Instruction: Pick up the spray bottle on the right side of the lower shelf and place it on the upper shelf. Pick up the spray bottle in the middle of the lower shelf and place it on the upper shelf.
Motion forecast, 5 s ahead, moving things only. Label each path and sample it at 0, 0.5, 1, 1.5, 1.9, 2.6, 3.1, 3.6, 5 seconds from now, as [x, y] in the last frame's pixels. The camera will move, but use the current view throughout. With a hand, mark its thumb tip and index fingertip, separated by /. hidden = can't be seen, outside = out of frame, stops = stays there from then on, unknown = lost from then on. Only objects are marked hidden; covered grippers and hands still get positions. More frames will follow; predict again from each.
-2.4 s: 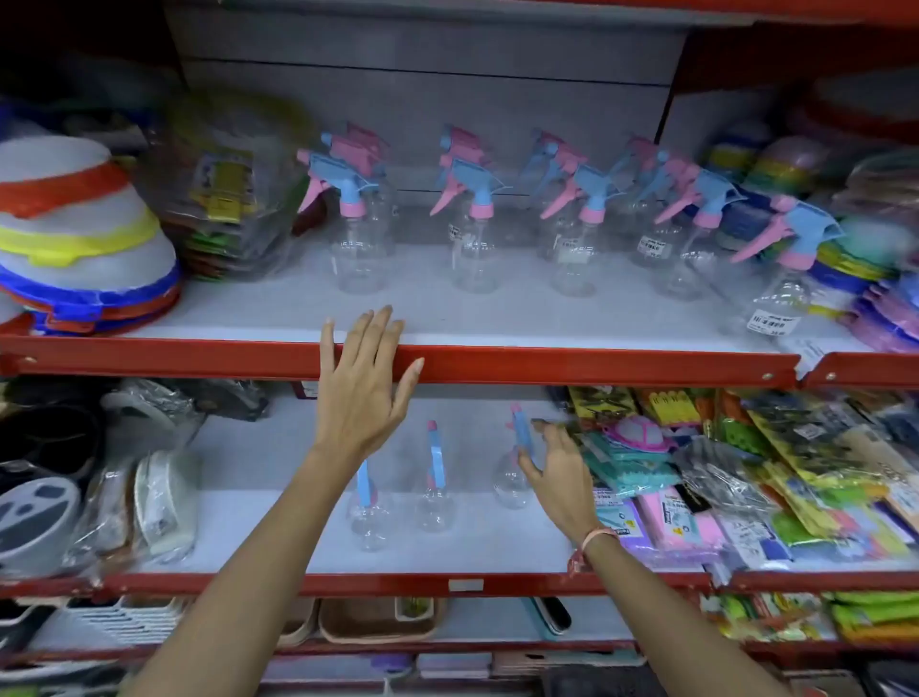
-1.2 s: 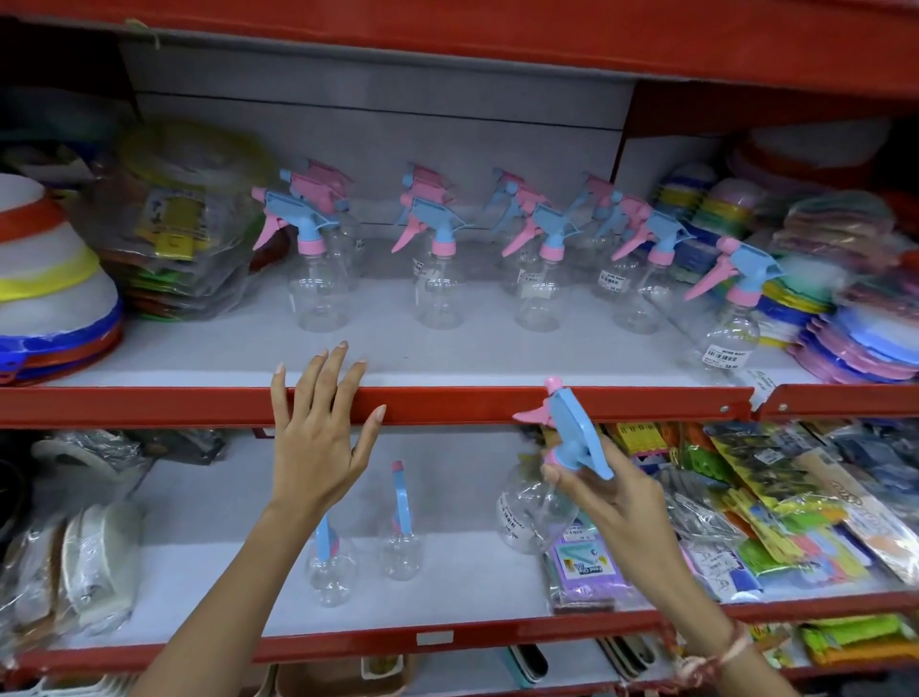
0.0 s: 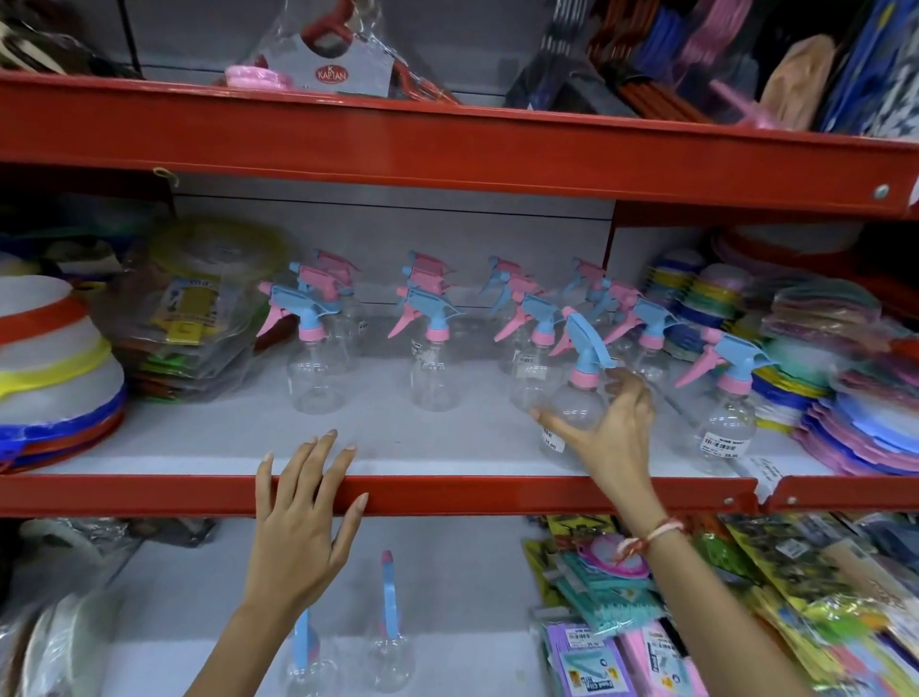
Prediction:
clear spray bottle with blue and pink trigger: [389, 627] [389, 627] [389, 627] [389, 627] [386, 625] [411, 562] [446, 380] stops
left hand: [360, 493]/[348, 446] [363, 489]/[346, 446] [359, 495]/[344, 447] [310, 484]/[297, 435] [317, 484]/[307, 436] [318, 491]/[311, 441] [317, 493]/[310, 441] [319, 492]/[313, 441] [244, 506]/[236, 454]
right hand: [536, 412]/[601, 378] [563, 430]/[589, 383] [574, 431]/[605, 369] [423, 577]/[433, 546] [378, 614]/[390, 604] [417, 554]/[424, 539] [435, 363]/[451, 368] [423, 378]/[461, 354] [389, 487]/[393, 463]

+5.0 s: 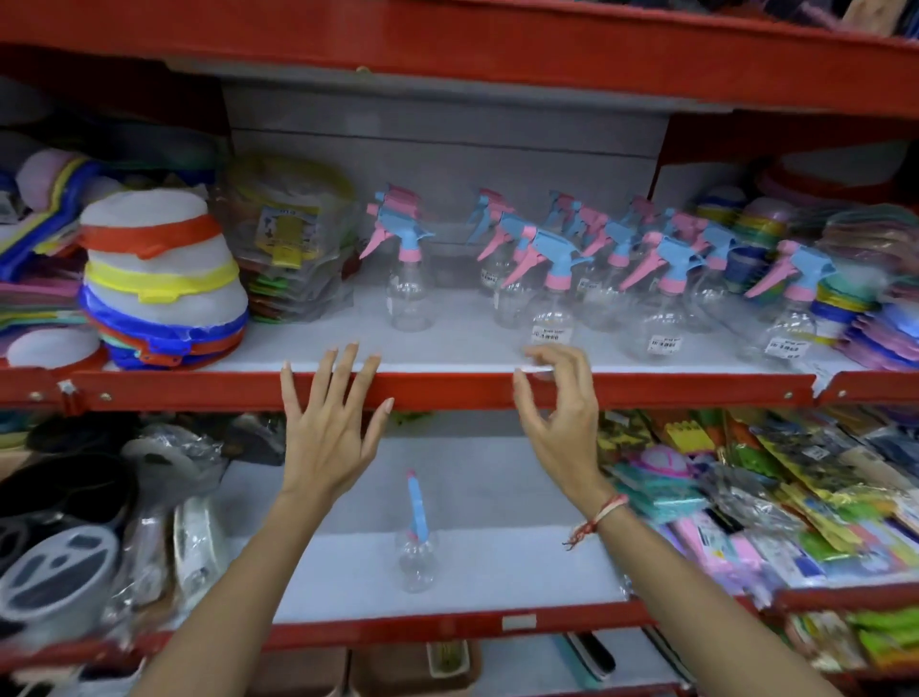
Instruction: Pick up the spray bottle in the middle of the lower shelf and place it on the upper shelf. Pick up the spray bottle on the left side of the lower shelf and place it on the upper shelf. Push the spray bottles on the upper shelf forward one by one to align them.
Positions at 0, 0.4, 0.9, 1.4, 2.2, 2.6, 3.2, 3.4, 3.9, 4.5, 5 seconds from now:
clear spray bottle with blue and pink trigger: [416, 535] [416, 535] [425, 517] [467, 351] [423, 291] [422, 293] [418, 293] [418, 293] [402, 294] stops
left hand: [384, 399]/[367, 357] [374, 407]/[358, 357] [377, 407]/[358, 356] [381, 408]/[359, 357] [382, 407]/[362, 358] [383, 404]/[362, 358] [387, 362]/[356, 331] [385, 300]/[385, 303] [363, 278]/[376, 300] [404, 301]/[418, 307] [501, 266]/[492, 300]
right hand: [524, 373]/[527, 352] [404, 521]/[436, 483] [425, 505]/[424, 492] [477, 331]/[480, 313] [418, 260]/[441, 236] [396, 332]/[444, 298] [453, 276]/[480, 275] [471, 268]/[470, 274] [429, 269]/[425, 284] [540, 279]/[505, 299] [645, 251]/[623, 298]

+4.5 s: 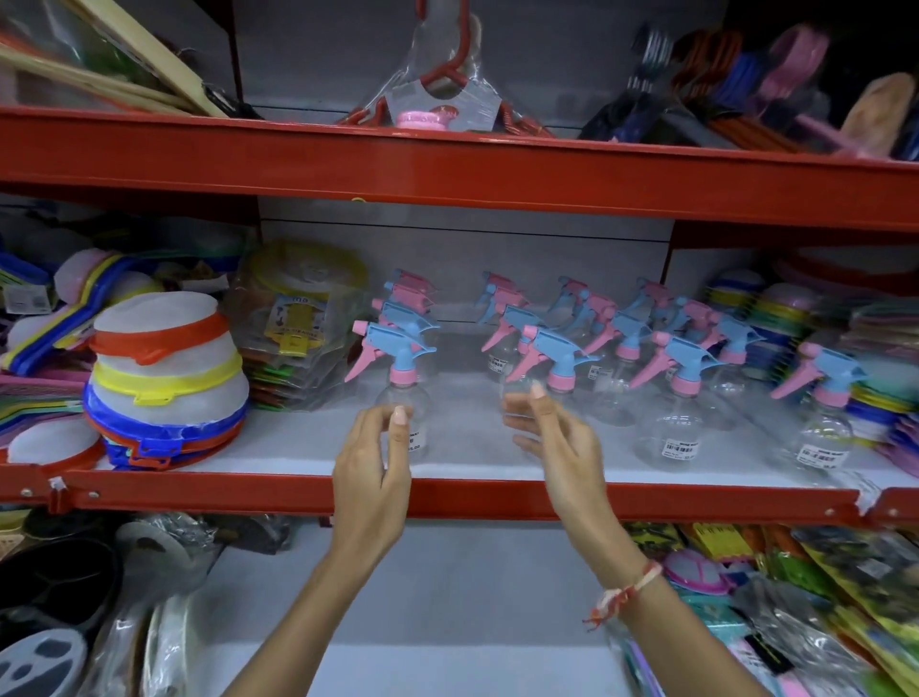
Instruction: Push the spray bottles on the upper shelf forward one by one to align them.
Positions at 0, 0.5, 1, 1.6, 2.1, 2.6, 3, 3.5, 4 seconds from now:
clear spray bottle with blue and pink trigger: [557, 391] [557, 391] [540, 396] stops
left hand: [395, 412]/[413, 411] [497, 375]/[495, 395] [489, 381]/[477, 398] [515, 388]/[499, 385] [661, 387]/[625, 398] [693, 381]/[640, 388] [671, 384]/[625, 391] [758, 396]/[743, 406] [886, 393]/[791, 403]
right hand: [537, 391]/[503, 406] [650, 363]/[633, 398] [593, 378]/[568, 416] [614, 381]/[581, 385] [777, 392]/[730, 405] [742, 395]/[686, 437] [724, 397]/[677, 436] [918, 410]/[882, 409] [910, 404]/[855, 412]

